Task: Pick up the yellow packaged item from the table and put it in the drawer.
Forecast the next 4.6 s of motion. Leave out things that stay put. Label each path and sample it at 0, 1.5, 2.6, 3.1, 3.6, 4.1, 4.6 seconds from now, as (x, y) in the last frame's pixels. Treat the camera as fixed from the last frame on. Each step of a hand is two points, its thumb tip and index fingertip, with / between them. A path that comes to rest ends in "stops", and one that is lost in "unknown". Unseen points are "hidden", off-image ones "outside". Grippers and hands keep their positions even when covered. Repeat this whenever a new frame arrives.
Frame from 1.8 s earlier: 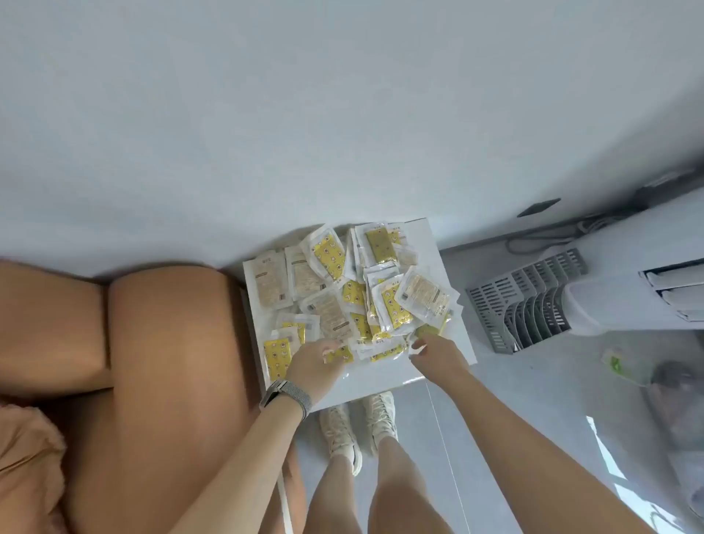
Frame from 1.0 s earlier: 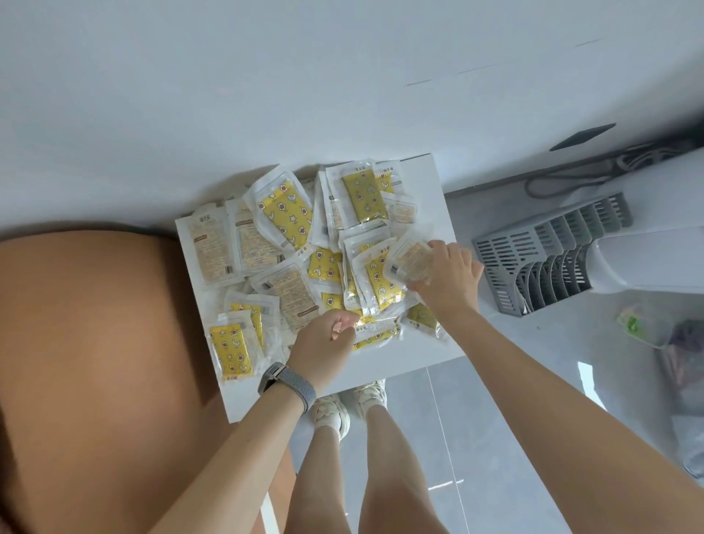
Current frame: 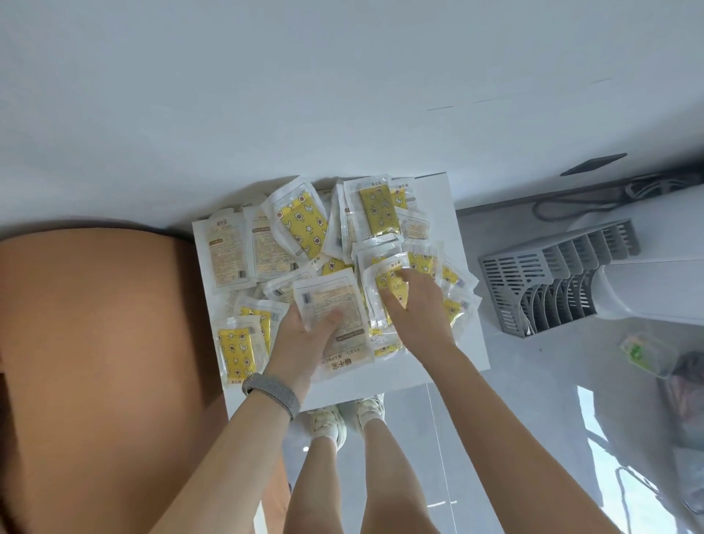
stack of yellow packets: (333, 319) (348, 315) (298, 323) (292, 325) (290, 330) (298, 322) (302, 342)
small bunch of yellow packets: (455, 309) (455, 309) (451, 336) (389, 280) (382, 292) (370, 294) (399, 308)
left hand: (339, 308)/(335, 293) (360, 303)/(360, 310) (303, 292)/(288, 290) (294, 293)/(284, 291) (290, 305)/(269, 305) (298, 292)/(284, 290) (309, 312)/(303, 307)
right hand: (383, 286)/(394, 272) (357, 308)/(361, 323) (443, 326)/(446, 347) (374, 283)/(395, 299) (366, 274)/(387, 283) (355, 285)/(390, 291) (377, 297)/(392, 308)

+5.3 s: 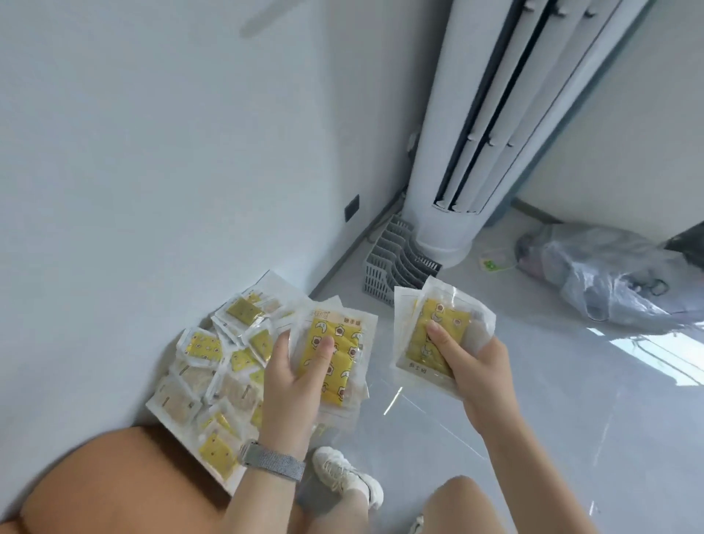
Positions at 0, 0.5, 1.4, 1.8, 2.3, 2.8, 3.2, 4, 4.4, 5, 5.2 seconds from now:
stack of yellow packets: (333, 358) outside hidden hidden hidden hidden hidden hidden hidden outside outside
small bunch of yellow packets: (441, 336) outside hidden hidden hidden hidden hidden hidden hidden hidden outside
left hand: (332, 333)/(318, 320) outside unknown
right hand: (430, 325)/(431, 324) outside unknown

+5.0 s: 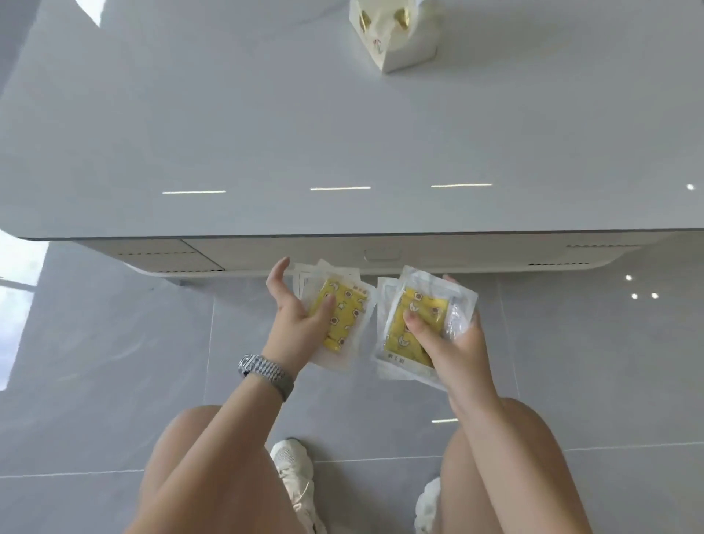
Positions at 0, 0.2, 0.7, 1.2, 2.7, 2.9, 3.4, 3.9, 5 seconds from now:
stack of yellow packets: (337, 314) (357, 316) (358, 333) (365, 344) (314, 331) (311, 334) (302, 333) (288, 323) (308, 313)
small bunch of yellow packets: (421, 327) (415, 317) (399, 329) hidden hidden hidden hidden hidden hidden
white coffee table drawer: (382, 252) (382, 252) (382, 252) (382, 252) (382, 250) (384, 251) (393, 303) (391, 326) (390, 330)
left hand: (329, 295)/(293, 257) (352, 307)/(347, 305) (359, 324)/(366, 314) (373, 332)/(369, 315) (348, 351)/(338, 326) (346, 356)/(340, 332) (346, 353)/(337, 324) (297, 312)/(314, 326) (316, 324)/(300, 320)
right hand: (405, 314)/(431, 283) (410, 306)/(412, 291) (401, 319)/(386, 307) (370, 314)/(359, 304) (368, 287)/(371, 263) (369, 278)/(370, 256) (380, 315)/(370, 301) (407, 317)/(407, 321) (299, 297)/(297, 304)

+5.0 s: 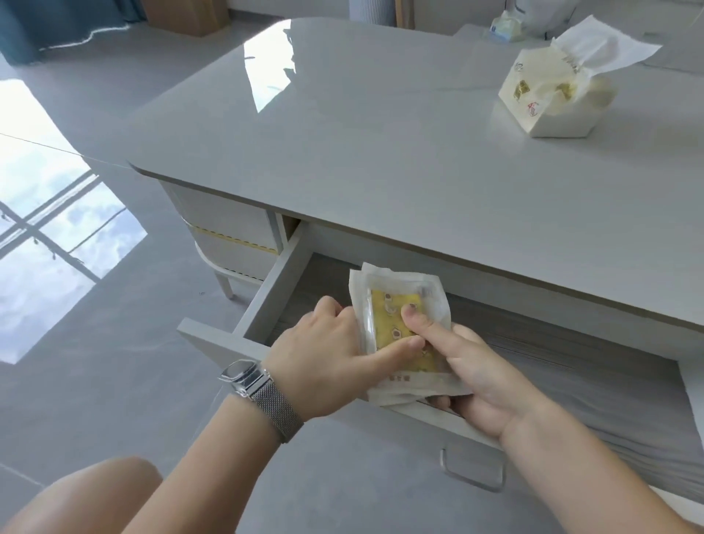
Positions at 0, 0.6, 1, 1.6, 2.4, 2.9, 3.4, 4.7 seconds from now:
stack of yellow packets: (405, 334) (331, 295) (311, 290) (315, 294) (315, 295) (315, 295) (315, 295) hidden
white coffee table drawer: (473, 424) (452, 422) (452, 422) (452, 422) (452, 422) (452, 422) (452, 422) hidden
left hand: (426, 341)/(380, 349) (360, 365)/(318, 385) (330, 344)/(307, 356) (344, 356)/(299, 362) (409, 407)/(358, 410) (441, 441)/(361, 424) unknown
right hand: (400, 308)/(382, 327) (322, 276)/(329, 299) (305, 293)/(305, 293) (320, 310)/(333, 293) (479, 479)/(429, 450) (475, 479)/(472, 475) unknown

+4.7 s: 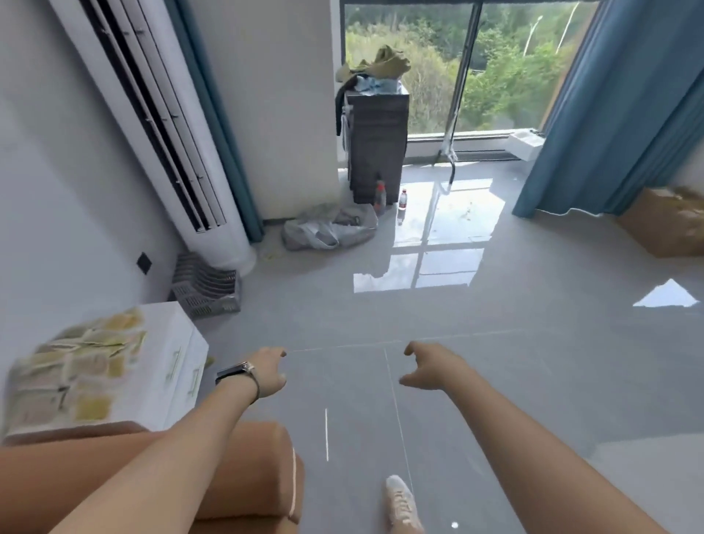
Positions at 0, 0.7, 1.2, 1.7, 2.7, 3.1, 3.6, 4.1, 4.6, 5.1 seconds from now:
stack of yellow packets: (93, 407) (93, 407) (93, 407) (93, 407) (101, 414) (96, 415) (90, 396) (71, 383) (72, 357) (77, 347)
left hand: (283, 375)/(283, 353) (168, 329)/(159, 324) (112, 327)/(102, 330) (90, 341)/(88, 347) (102, 402)/(94, 430) (99, 408)/(95, 421) (90, 388)/(88, 396) (64, 377)/(65, 386) (65, 360)/(57, 355) (76, 349)/(70, 341)
right hand: (401, 378)/(407, 351) (243, 271)/(239, 265) (170, 261)/(163, 263) (125, 286)/(123, 292) (99, 336)/(107, 329) (94, 344)/(105, 331) (97, 346)/(109, 328) (98, 347)/(108, 331) (98, 348)/(107, 337) (106, 343)/(114, 332)

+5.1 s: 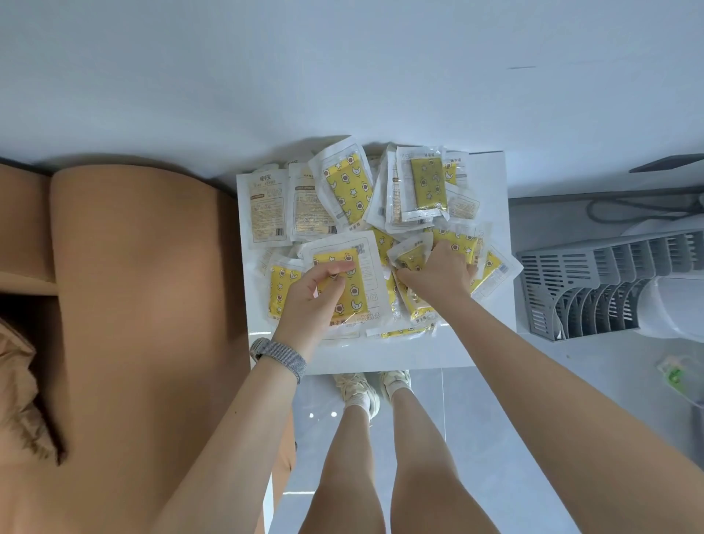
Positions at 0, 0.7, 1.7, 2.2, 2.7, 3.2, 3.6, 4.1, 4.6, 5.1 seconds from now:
stack of yellow packets: (344, 283) (371, 285) (349, 293) (350, 288) (343, 286) (335, 287) (321, 291) (308, 306) outside hidden
small bunch of yellow packets: (459, 246) (459, 246) (441, 251) (441, 278) (468, 272) (465, 267) (468, 272) (520, 294) outside hidden
left hand: (343, 276)/(357, 264) (386, 277)/(388, 273) (365, 282)/(366, 270) (361, 275)/(359, 263) (354, 273)/(353, 259) (346, 275)/(344, 260) (330, 274)/(333, 263) (310, 292)/(315, 276) outside/(316, 441) unknown
right hand: (398, 264)/(431, 258) (362, 306)/(364, 283) (429, 262)/(461, 228) (432, 285)/(452, 289) (456, 261)/(471, 286) (449, 256)/(473, 268) (451, 261)/(472, 271) (516, 281)/(519, 276) outside unknown

